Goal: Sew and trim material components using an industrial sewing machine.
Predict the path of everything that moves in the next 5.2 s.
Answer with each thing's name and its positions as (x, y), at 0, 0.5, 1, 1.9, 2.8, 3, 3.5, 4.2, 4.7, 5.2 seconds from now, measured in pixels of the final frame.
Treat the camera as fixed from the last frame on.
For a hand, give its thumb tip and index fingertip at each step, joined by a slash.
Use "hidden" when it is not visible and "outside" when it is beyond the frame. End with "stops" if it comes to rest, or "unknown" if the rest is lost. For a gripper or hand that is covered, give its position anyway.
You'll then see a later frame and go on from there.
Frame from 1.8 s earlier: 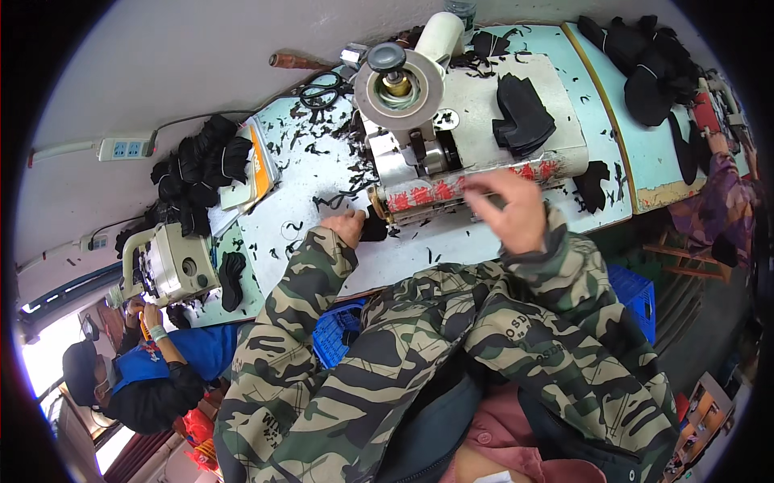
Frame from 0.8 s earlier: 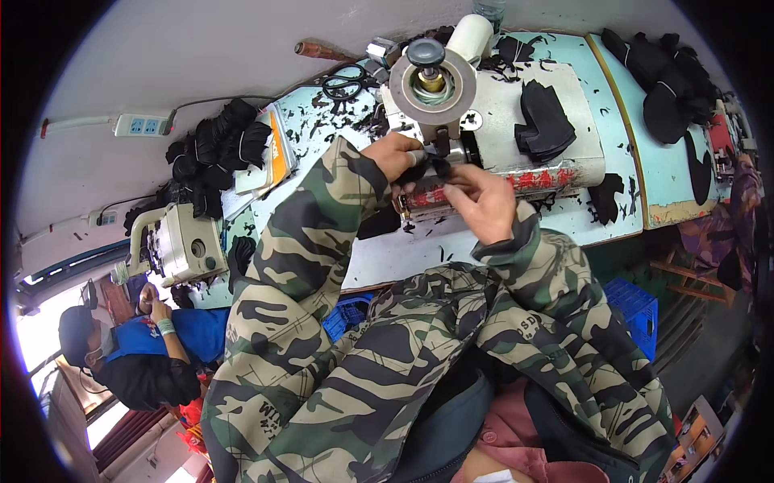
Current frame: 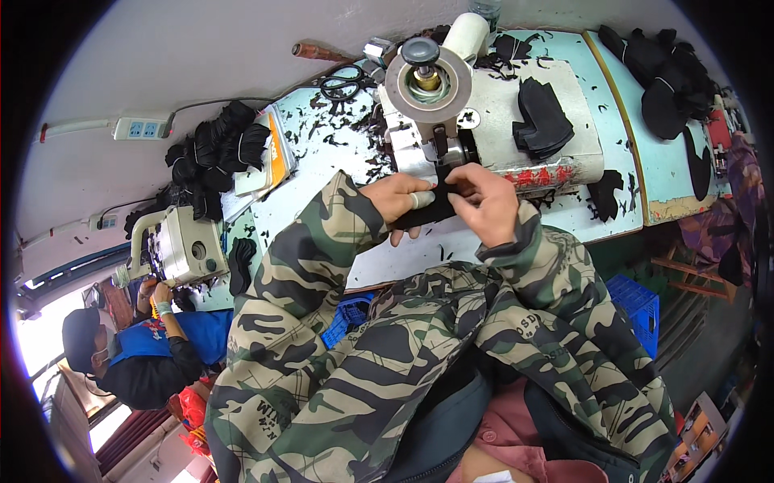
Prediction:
black L-shaped fabric piece: (431, 205) (410, 179) (456, 179) hidden hidden hidden hidden hidden hidden hidden
black L-shaped fabric piece: hidden hidden hidden (411, 245) (448, 174) (450, 185) (534, 136) hidden hidden hidden
black L-shaped fabric piece: hidden hidden hidden hidden hidden hidden (389, 216) (414, 195) (442, 175) (461, 172)
left hand: (429, 202)/(435, 211) (417, 163)/(419, 176) (399, 139)/(405, 155) (400, 247)/(410, 236) (430, 164)/(434, 173) (419, 158)/(424, 169) (375, 219)/(377, 203) (421, 180)/(425, 191) (429, 165)/(436, 173) (390, 144)/(395, 152)
right hand: (450, 200)/(454, 185) (440, 192)/(436, 175) (463, 186)/(463, 169) (453, 252)/(449, 240) (468, 172)/(472, 142) (445, 198)/(451, 175) (544, 149)/(546, 124) (439, 200)/(437, 183) (468, 168)/(472, 146) (467, 177)/(471, 157)

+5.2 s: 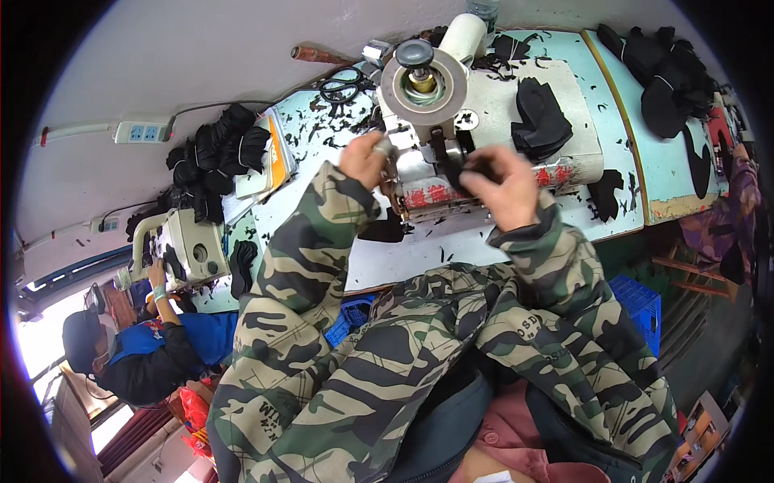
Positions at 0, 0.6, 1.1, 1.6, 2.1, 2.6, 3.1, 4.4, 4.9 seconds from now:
black L-shaped fabric piece: hidden (391, 227) (387, 214) (420, 208) (413, 171) (426, 198) (405, 178) hidden hidden
black L-shaped fabric piece: hidden hidden hidden hidden (370, 235) (370, 235) (370, 235) (423, 240) (410, 189)
left hand: (389, 146)/(394, 154) (379, 232)/(381, 218) (373, 218)/(373, 214) (422, 200)/(424, 208) (420, 152)/(422, 167) (423, 190)/(427, 202) (418, 162)/(422, 174) (412, 247)/(419, 235) (416, 174)/(419, 186)
right hand: (466, 178)/(470, 158) (478, 204)/(481, 191) (528, 141)/(534, 122) (445, 208)/(444, 194) (436, 192)/(428, 178) (446, 189)/(450, 179) (436, 189)/(429, 175) (450, 248)/(447, 238) (434, 202)/(430, 187)

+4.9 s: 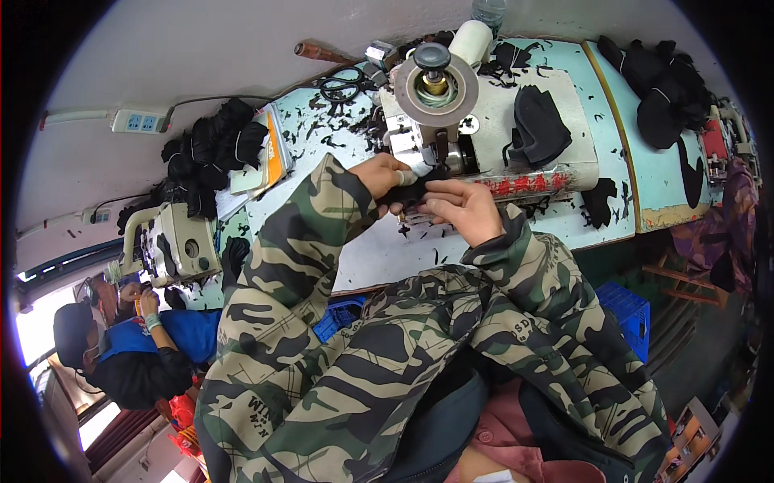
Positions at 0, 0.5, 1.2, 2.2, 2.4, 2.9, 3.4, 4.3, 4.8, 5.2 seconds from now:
stack of black L-shaped fabric pieces: (541, 127) (541, 127) (534, 119) (572, 106) (542, 140) (557, 133) (598, 200) (592, 276) (396, 274) (336, 258)
black L-shaped fabric piece: (411, 190) (444, 177) hidden hidden hidden hidden hidden hidden hidden hidden
left hand: (414, 175)/(417, 187) (425, 170)/(432, 177) (499, 187)/(492, 163) (551, 128)/(544, 97) (524, 155)/(507, 100) (579, 164)/(528, 83) (593, 183)/(567, 174) (431, 230)/(438, 217) (312, 223)/(309, 217) (315, 226)/(315, 220)
right hand: (431, 204)/(428, 189) (463, 174)/(468, 149) (531, 149)/(546, 128) (573, 133)/(613, 101) (545, 161)/(540, 119) (549, 157)/(543, 116) (581, 200)/(587, 200) (600, 276)/(583, 262) (434, 308)/(415, 269) (373, 281)/(365, 245)

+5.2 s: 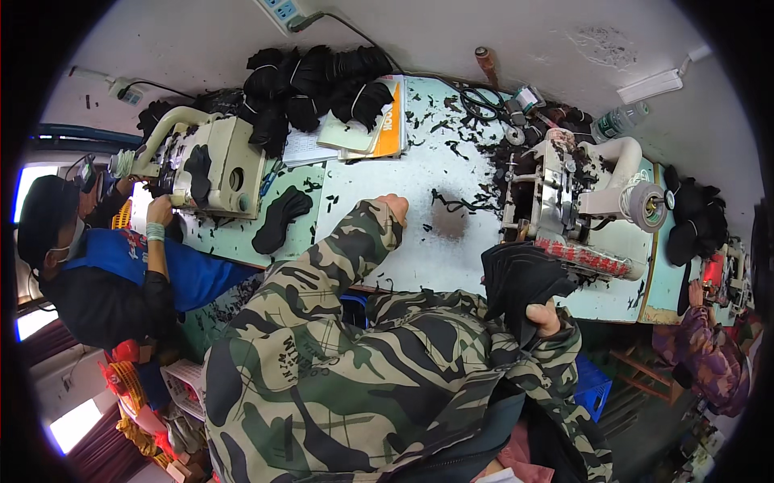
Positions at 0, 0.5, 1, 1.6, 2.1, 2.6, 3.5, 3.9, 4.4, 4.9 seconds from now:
stack of black L-shaped fabric pieces: (524, 281) (499, 277) (475, 235) (451, 137) (430, 86) (426, 77) stops
bundle of black fabric pieces: (360, 64) (360, 64) (360, 64) (360, 64) (363, 65) (363, 69) (471, 227) (453, 245) (449, 213) (441, 220)
left hand: (399, 220)/(398, 214) (435, 235)/(448, 231) (472, 233)/(484, 170) (392, 148)/(389, 117) (363, 80)/(342, 53) (345, 85)/(338, 50) (460, 248)/(460, 232) (428, 201)/(414, 211) (393, 183)/(391, 178) (442, 221)/(423, 212)
right hand: (533, 310)/(505, 271) (511, 324)/(476, 284) (460, 260)/(476, 226) (444, 143)/(446, 144) (431, 83)/(437, 102) (441, 85)/(418, 103) (476, 233)/(479, 208) (450, 263)/(449, 237) (436, 231)/(478, 211) (432, 251)/(469, 214)

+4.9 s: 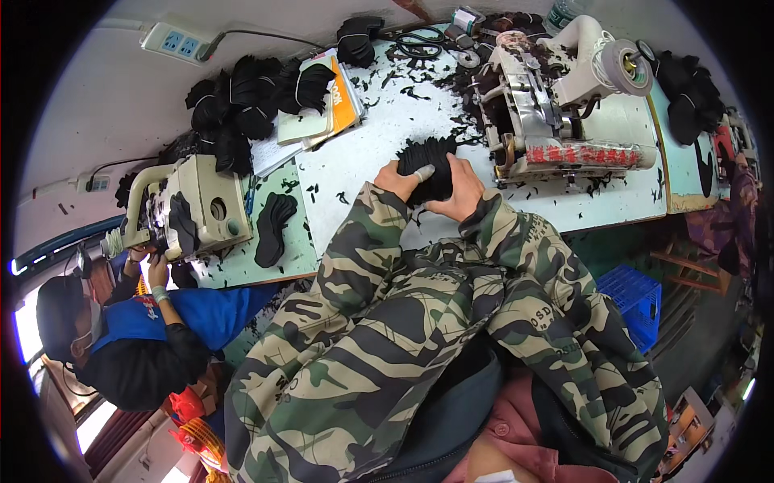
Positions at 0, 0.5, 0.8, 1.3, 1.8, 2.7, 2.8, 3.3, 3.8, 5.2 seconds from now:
bundle of black fabric pieces: (426, 169) (426, 170) (426, 169) (425, 171) (415, 167) (371, 183) (382, 176) (419, 161) (493, 201) (589, 121)
left hand: (427, 170)/(407, 169) (413, 174)/(401, 167) (412, 174)/(405, 170) (410, 177)/(401, 170) (392, 173)/(393, 165) (361, 185)/(362, 173) (367, 180)/(372, 168) (417, 171)/(402, 153) (490, 226)/(477, 181) (587, 138)/(574, 82)
right hand: (428, 204)/(452, 153) (429, 189)/(456, 154) (439, 179)/(456, 155) (438, 180)/(455, 158) (438, 171)/(446, 155) (451, 134)/(470, 124) (443, 153)/(454, 135) (429, 167)/(435, 154) (505, 229)/(489, 208) (594, 145)/(597, 106)

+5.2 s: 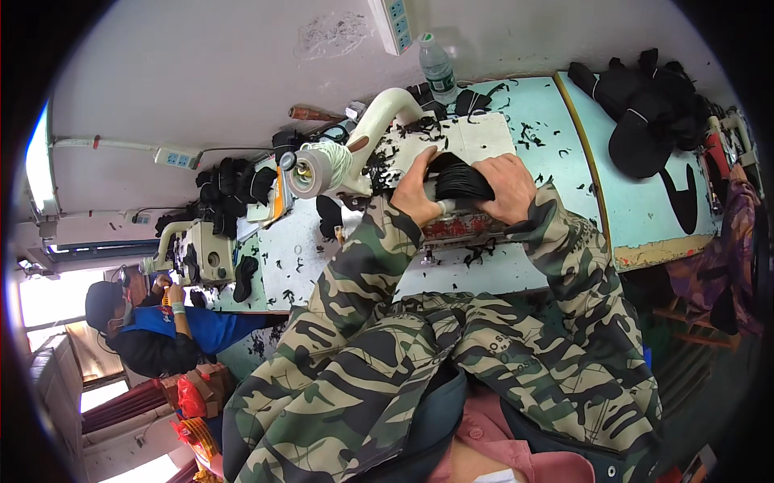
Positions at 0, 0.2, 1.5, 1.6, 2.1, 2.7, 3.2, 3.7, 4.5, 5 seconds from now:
bundle of black fabric pieces: (460, 181) (459, 180) (431, 254) (430, 254) (422, 251) (408, 250) (413, 264) (401, 242) (414, 239) (403, 244)
black L-shaped fabric piece: hidden hidden hidden hidden hidden (430, 230) (468, 176) (496, 157) stops
black L-shaped fabric piece: hidden hidden hidden hidden hidden hidden hidden hidden (445, 196) (492, 155)
left hand: (454, 200)/(437, 146) (460, 205)/(443, 148) (427, 243)/(429, 231) (425, 235)/(433, 230) (407, 228)/(410, 219) (410, 215)/(409, 213) (425, 228)/(423, 231) (402, 210)/(401, 210) (418, 204)/(415, 202) (405, 207)/(404, 208)
right hand: (478, 203)/(470, 163) (470, 194)/(469, 158) (429, 275)/(432, 230) (431, 272)/(436, 231) (419, 249)/(419, 244) (433, 225)/(441, 226) (478, 178)/(470, 165) (452, 211)/(456, 205) (453, 219)/(452, 201) (469, 200)/(469, 184)

